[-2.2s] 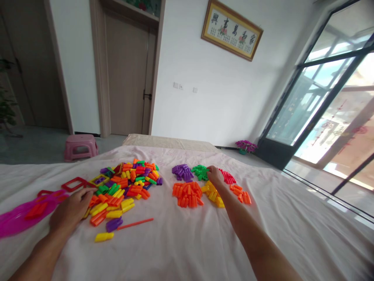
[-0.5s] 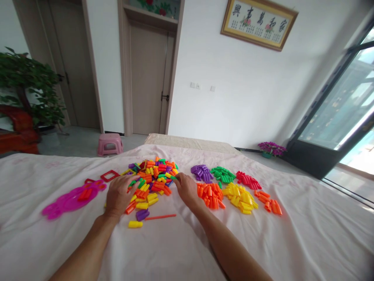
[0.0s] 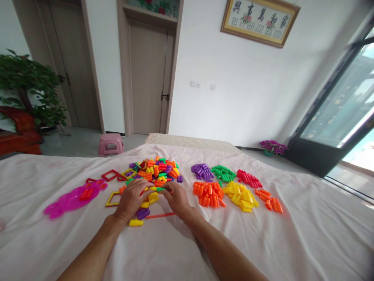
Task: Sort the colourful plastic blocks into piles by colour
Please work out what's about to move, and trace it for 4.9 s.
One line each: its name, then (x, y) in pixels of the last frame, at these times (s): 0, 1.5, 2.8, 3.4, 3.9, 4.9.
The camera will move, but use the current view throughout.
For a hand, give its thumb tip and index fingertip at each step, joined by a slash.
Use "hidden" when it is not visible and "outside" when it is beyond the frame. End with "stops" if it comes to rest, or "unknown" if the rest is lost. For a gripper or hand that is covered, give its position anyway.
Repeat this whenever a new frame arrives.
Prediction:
left hand: (153, 189)/(153, 186) (129, 177)/(131, 176) (128, 178)/(130, 177) (129, 178)/(131, 177) (145, 184)/(146, 179) (122, 180)/(123, 179)
right hand: (162, 190)/(161, 190) (205, 174)/(201, 172) (199, 181)/(197, 179) (215, 188)/(209, 186) (199, 186)/(194, 184) (180, 193)/(176, 191)

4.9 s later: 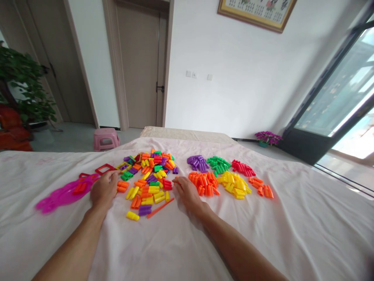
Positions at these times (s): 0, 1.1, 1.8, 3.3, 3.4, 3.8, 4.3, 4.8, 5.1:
red plastic block: (168, 185) (168, 185) (165, 186) (244, 167) (244, 168) (244, 168) (244, 169) hidden hidden
right hand: (176, 184)/(171, 182) (211, 175)/(206, 173) (169, 194)/(162, 183) (247, 168)/(243, 166) (247, 170)/(243, 168) (247, 172)/(244, 169) (247, 171)/(243, 167) (196, 174)/(189, 173) (167, 183)/(157, 178)

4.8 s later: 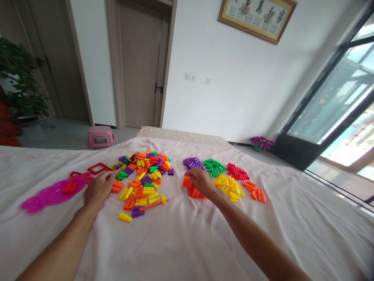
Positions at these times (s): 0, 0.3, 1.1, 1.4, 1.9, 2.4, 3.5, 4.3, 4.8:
orange plastic block: hidden hidden (164, 180) (161, 185) (160, 189) (189, 171) hidden hidden hidden
yellow plastic block: hidden hidden (153, 199) (153, 199) (153, 199) (153, 199) (153, 199) (157, 190) (220, 170)
left hand: (115, 174)/(116, 174) (114, 174)/(116, 174) (115, 173)/(117, 172) (140, 178)/(141, 176) (149, 185)/(151, 185) (128, 173)/(130, 171) (116, 173)/(117, 172) stops
right hand: (192, 176)/(185, 175) (162, 184)/(153, 179) (164, 182)/(159, 180) (165, 181)/(161, 179) (163, 183)/(159, 180) (193, 170)/(190, 167) (169, 184)/(163, 184) (157, 195)/(156, 185) (223, 171)/(222, 167)

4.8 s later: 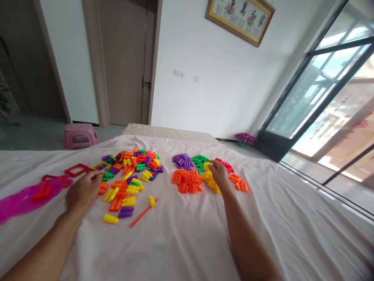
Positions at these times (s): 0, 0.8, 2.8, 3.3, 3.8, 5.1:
yellow plastic block: (208, 165) (218, 173) hidden hidden hidden hidden
yellow plastic block: (152, 201) (152, 201) (152, 201) (152, 201) (152, 201) (193, 171)
right hand: (210, 165)/(209, 161) (222, 169)/(221, 166) unknown

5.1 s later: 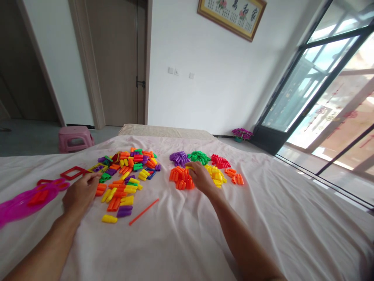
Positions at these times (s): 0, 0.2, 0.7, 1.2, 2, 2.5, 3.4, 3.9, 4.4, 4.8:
yellow plastic block: (189, 168) (207, 160) (213, 167) (213, 167) (211, 170) (209, 168) hidden hidden hidden hidden
yellow plastic block: hidden hidden hidden hidden hidden hidden hidden hidden (140, 186) (168, 175)
right hand: (191, 170)/(184, 166) (207, 162)/(203, 158) (216, 166)/(212, 161) (216, 164)/(212, 162) (214, 172)/(213, 173) (211, 169)/(210, 166) (203, 157)/(205, 158) (167, 177)/(164, 176) (142, 188)/(141, 187) (171, 177)/(169, 177)

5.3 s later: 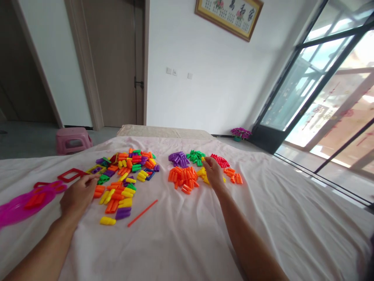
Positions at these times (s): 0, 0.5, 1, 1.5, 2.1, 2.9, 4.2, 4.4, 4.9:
yellow plastic block: (203, 159) (223, 177) (221, 180) hidden hidden hidden hidden hidden hidden
yellow plastic block: hidden hidden hidden (129, 192) (129, 192) (135, 185) (211, 178) stops
left hand: (96, 177)/(97, 177) (97, 177)/(96, 177) (97, 177)/(96, 178) (96, 177)/(97, 176) (96, 178)/(98, 176) (125, 180)/(127, 180) (94, 177)/(95, 175) (93, 177)/(95, 175) (94, 176)/(97, 174)
right hand: (203, 161)/(202, 159) (225, 175)/(224, 173) (225, 178)/(223, 175) (209, 171)/(206, 169) (134, 196)/(123, 188) (140, 184)/(137, 181) (213, 179)/(210, 179) (213, 177)/(210, 175) (162, 193)/(155, 189)

